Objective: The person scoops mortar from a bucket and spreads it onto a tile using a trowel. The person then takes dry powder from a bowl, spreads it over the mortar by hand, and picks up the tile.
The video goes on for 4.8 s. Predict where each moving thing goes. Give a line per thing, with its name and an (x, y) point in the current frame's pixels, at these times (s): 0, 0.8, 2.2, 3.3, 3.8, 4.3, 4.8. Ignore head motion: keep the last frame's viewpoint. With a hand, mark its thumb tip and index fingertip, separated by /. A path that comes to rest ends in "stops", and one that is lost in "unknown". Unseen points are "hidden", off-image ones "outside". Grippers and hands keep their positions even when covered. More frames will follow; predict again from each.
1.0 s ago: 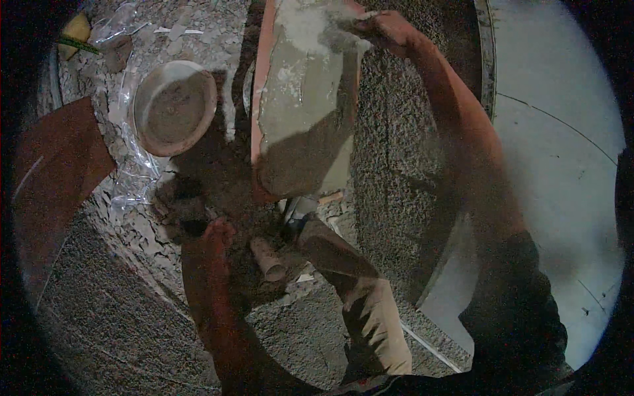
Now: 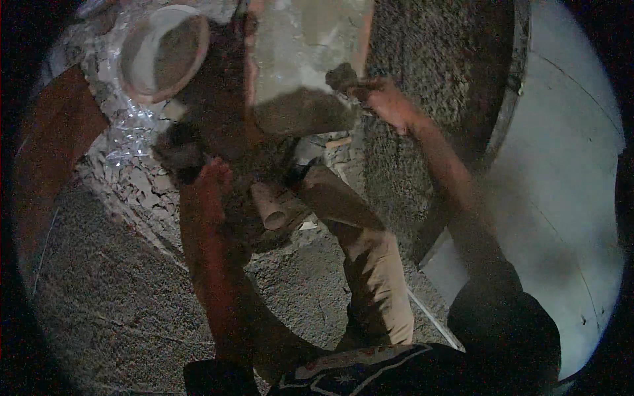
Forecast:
left hand: (213, 162)/(220, 158) (207, 154)/(214, 151) (208, 169)/(216, 165) (190, 163)/(201, 161) (190, 166)/(202, 165) (199, 166)/(211, 167) (209, 161)/(220, 161)
right hand: (352, 97)/(346, 88) (178, 65)/(180, 57) (354, 30)/(355, 22) (170, 76)/(171, 66) (283, 13)/(280, 17) outside (363, 26)/(360, 20)

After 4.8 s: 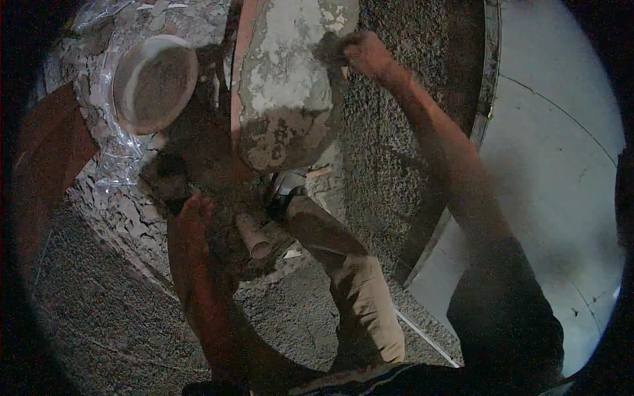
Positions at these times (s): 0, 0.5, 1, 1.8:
large rectangular mortar-coated tile: (292, 63) (292, 63) (303, 69) (431, 121)
left hand: (198, 190)/(208, 190) (202, 187)/(206, 187) (245, 6)/(242, 20) outside
right hand: (344, 58)/(341, 51) (355, 102)/(359, 97) (325, 148)/(318, 146) (437, 195)/(430, 182)

